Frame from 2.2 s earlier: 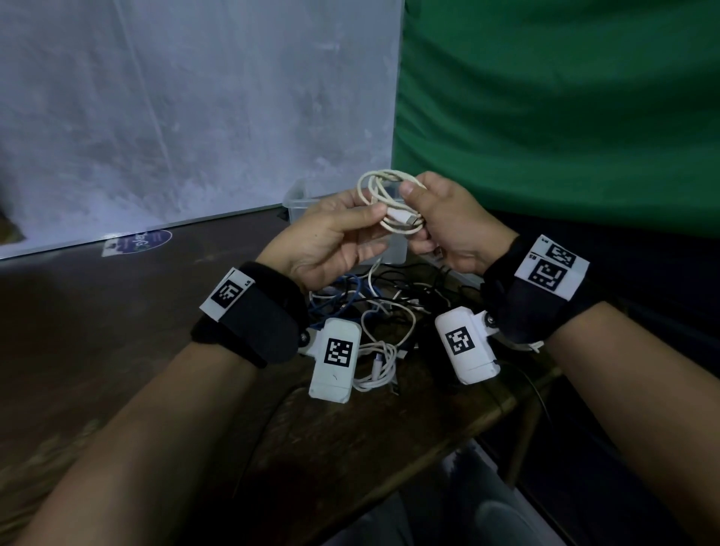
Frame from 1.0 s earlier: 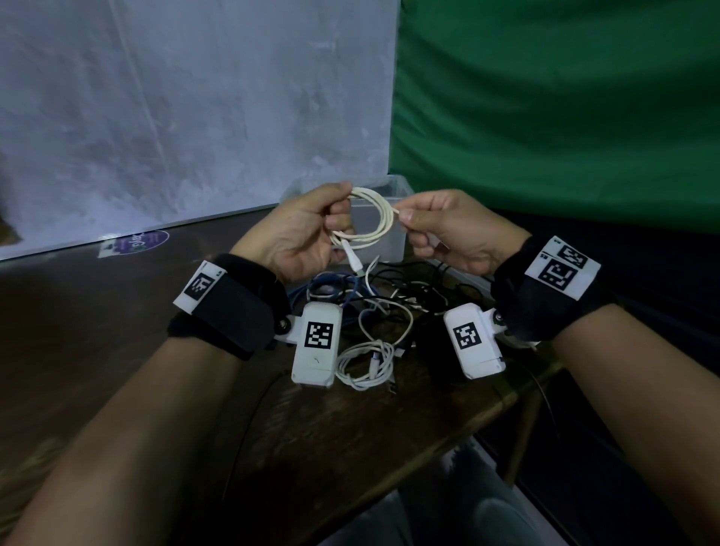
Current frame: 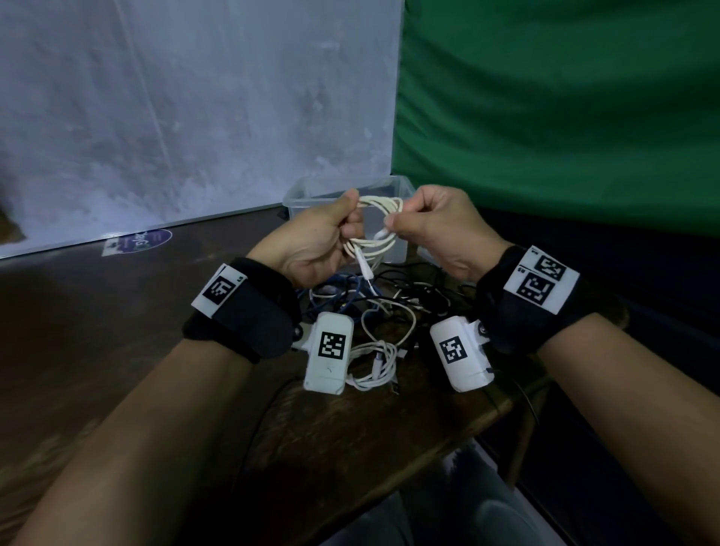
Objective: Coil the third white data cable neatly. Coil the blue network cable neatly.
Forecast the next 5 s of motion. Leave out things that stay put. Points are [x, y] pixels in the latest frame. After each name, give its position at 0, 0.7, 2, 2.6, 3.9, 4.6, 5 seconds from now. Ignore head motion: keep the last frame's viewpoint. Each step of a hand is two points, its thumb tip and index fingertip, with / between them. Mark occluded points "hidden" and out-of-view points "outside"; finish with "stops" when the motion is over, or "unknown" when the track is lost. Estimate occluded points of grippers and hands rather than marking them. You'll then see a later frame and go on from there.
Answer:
off-white data cable: [374, 229] [370, 223] [384, 257] [331, 312] [317, 352] stops
blue network cable: [335, 295] [335, 295] [335, 295] [294, 314] [301, 248] [316, 228] [317, 249]
left hand: [353, 188]/[353, 213] [349, 177]/[351, 205] [366, 229]/[368, 241] [295, 319]/[293, 327] [295, 190]/[307, 205] [345, 285]/[337, 266] [341, 277]/[331, 286]
right hand: [384, 224]/[404, 218] [385, 203]/[372, 207] [392, 238]/[393, 253] [348, 295]/[352, 296] [350, 177]/[364, 152] [400, 160]/[387, 167] [372, 194]/[363, 207]

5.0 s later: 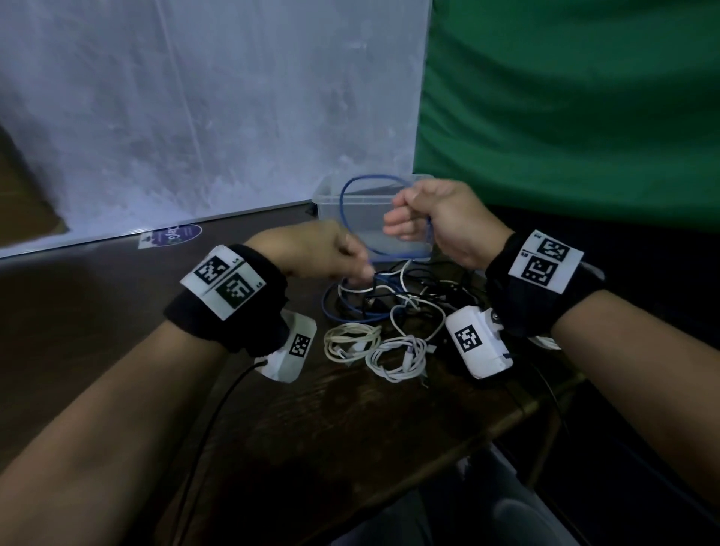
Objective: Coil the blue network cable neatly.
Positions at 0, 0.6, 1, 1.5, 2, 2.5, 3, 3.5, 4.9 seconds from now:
blue network cable: [367, 242] [372, 214] [375, 207] [373, 210] [377, 201] [369, 207] [418, 189] [435, 185] [421, 250]
tangle of black and white cables: [405, 297] [405, 297] [405, 297] [405, 297] [405, 297] [405, 297] [405, 297] [429, 283] [426, 269]
left hand: [374, 273]/[364, 282] [300, 164]/[312, 190] [318, 204]/[325, 223] [310, 170]/[317, 181] [324, 143]/[340, 148] [322, 169]/[330, 172] [390, 220]/[394, 230] [395, 264]/[394, 261] [448, 232]/[417, 243]
right hand: [405, 192]/[396, 204] [406, 197]/[393, 208] [426, 159]/[426, 181] [432, 181]/[429, 194] [393, 199]/[398, 195] [387, 194]/[388, 205] [402, 149]/[405, 152] [438, 141]/[441, 119] [440, 224]/[462, 228]

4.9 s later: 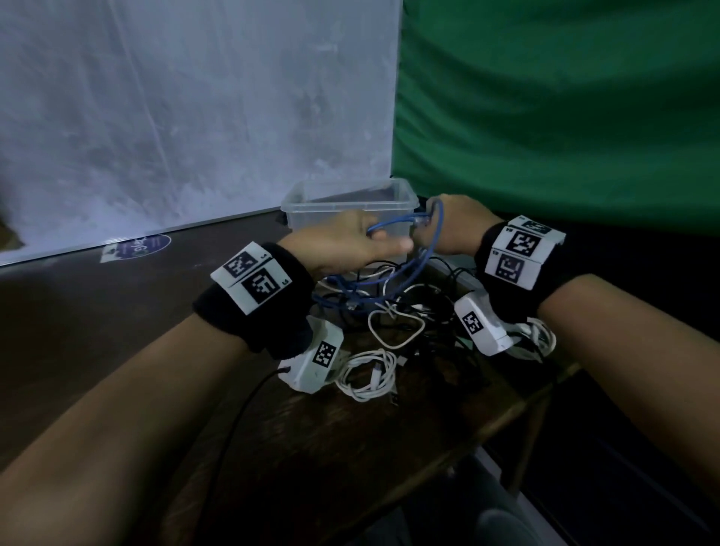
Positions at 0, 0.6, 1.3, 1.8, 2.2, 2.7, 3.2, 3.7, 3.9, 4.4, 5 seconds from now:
blue network cable: [388, 259] [371, 238] [348, 212] [354, 218] [358, 212] [355, 229] [357, 284] [358, 273] [351, 257] [348, 239] [351, 240]
left hand: [414, 241]/[383, 252] [322, 172]/[317, 207] [270, 159]/[283, 194] [273, 167]/[284, 201] [278, 178]/[292, 211] [295, 215]/[296, 191] [349, 182]/[354, 203] [304, 162]/[321, 176] [281, 135]/[302, 146] [268, 140]/[288, 153] [295, 166]/[304, 185]
right hand: [410, 231]/[432, 235] [439, 209]/[438, 213] [425, 176]/[424, 177] [426, 214]/[428, 216] [440, 127]/[433, 117] [416, 141]/[407, 140] [374, 186]/[372, 187] [380, 227]/[382, 225] [367, 227]/[366, 233] [385, 173]/[382, 185] [393, 171]/[399, 172]

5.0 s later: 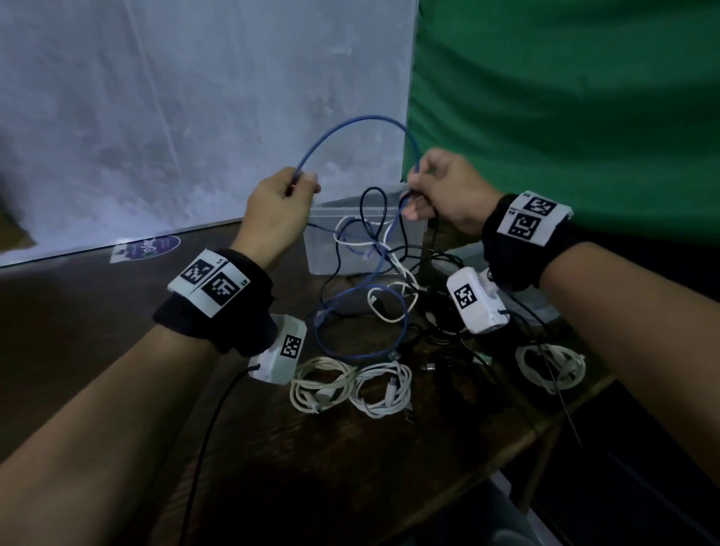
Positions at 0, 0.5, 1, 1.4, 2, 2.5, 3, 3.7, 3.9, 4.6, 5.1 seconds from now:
blue network cable: [366, 248] [369, 249] [362, 250] [374, 248] [358, 286] [358, 284] [352, 281] [365, 248] [366, 249] [386, 245] [393, 239]
tangle of black and white cables: [388, 265] [396, 262] [389, 272] [413, 316] stops
left hand: [310, 171]/[319, 190] [372, 249]/[384, 237] [347, 237]/[347, 236] [341, 208]/[337, 189] [354, 171]/[354, 195] [324, 165]/[323, 185] [325, 224]/[328, 238] [361, 196]/[369, 186] [364, 192]/[371, 187] [389, 242]/[399, 229] [363, 253]/[355, 258]
right hand: [410, 177]/[417, 178] [397, 160]/[393, 164] [442, 162]/[429, 167] [445, 126]/[431, 126] [404, 216]/[414, 228] [452, 204]/[444, 208] [464, 160]/[454, 154] [427, 204]/[426, 202] [389, 239]/[385, 225] [403, 193]/[396, 199] [428, 161]/[426, 183]

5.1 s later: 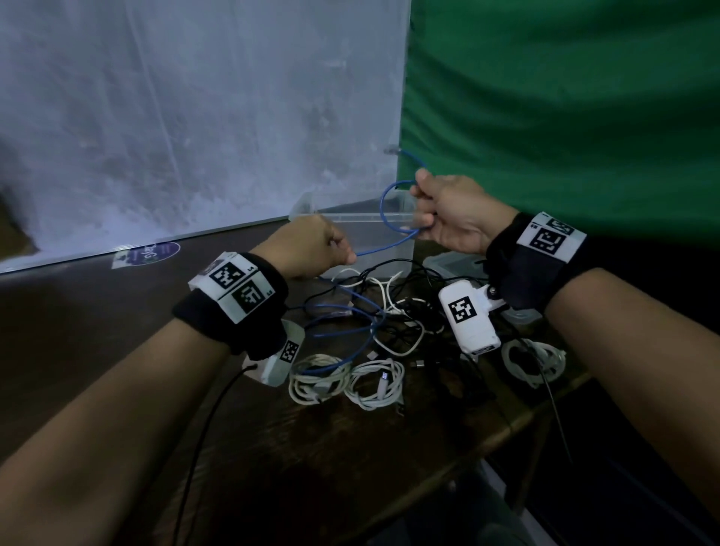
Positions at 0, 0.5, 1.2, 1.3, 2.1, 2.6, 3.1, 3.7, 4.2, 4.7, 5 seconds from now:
blue network cable: [382, 242] [365, 242] [364, 234] [369, 228] [383, 230] [376, 232] [364, 215] [367, 214] [377, 214] [386, 211] [391, 201]
left hand: [355, 255]/[347, 260] [315, 214]/[299, 193] [341, 183]/[349, 172] [341, 189]/[343, 176] [353, 201]/[362, 195] [296, 250]/[300, 240] [329, 173]/[340, 155] [312, 183]/[326, 185] [340, 196]/[346, 196] [344, 209]/[352, 217] [347, 254]/[336, 236]
right hand: [414, 169]/[412, 189] [404, 199]/[388, 208] [380, 180]/[377, 194] [388, 172]/[380, 186] [385, 176]/[382, 197] [397, 174]/[393, 191] [380, 167]/[380, 180] [401, 170]/[388, 181] [394, 172]/[389, 186] [401, 162]/[397, 180] [408, 149]/[403, 167]

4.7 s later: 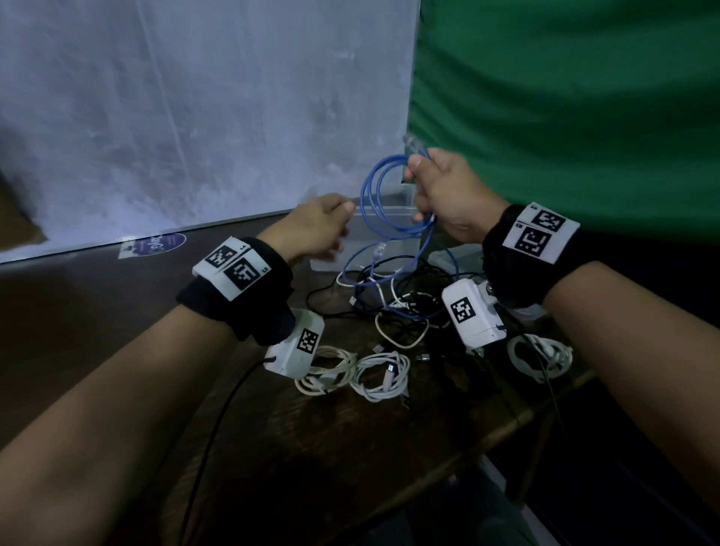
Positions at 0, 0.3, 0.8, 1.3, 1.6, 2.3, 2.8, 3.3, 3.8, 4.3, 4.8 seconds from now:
blue network cable: [394, 205] [399, 196] [405, 199] [399, 213] [403, 209] [402, 216] [399, 206] [391, 222] [391, 231] [393, 215] [406, 180]
left hand: [351, 203]/[359, 211] [354, 248]/[343, 230] [370, 180]/[367, 166] [377, 185]/[390, 177] [378, 189]/[387, 176] [344, 213]/[352, 217] [358, 182]/[370, 185] [355, 193]/[368, 190] [368, 195]/[379, 194] [368, 212]/[381, 177] [347, 192]/[350, 204]
right hand: [410, 156]/[406, 174] [418, 142]/[412, 161] [423, 155]/[423, 166] [404, 172]/[395, 189] [405, 168]/[397, 183] [411, 164]/[417, 184] [418, 166]/[421, 178] [404, 181]/[412, 185] [389, 174]/[389, 204] [402, 168]/[394, 187] [435, 137]/[436, 159]

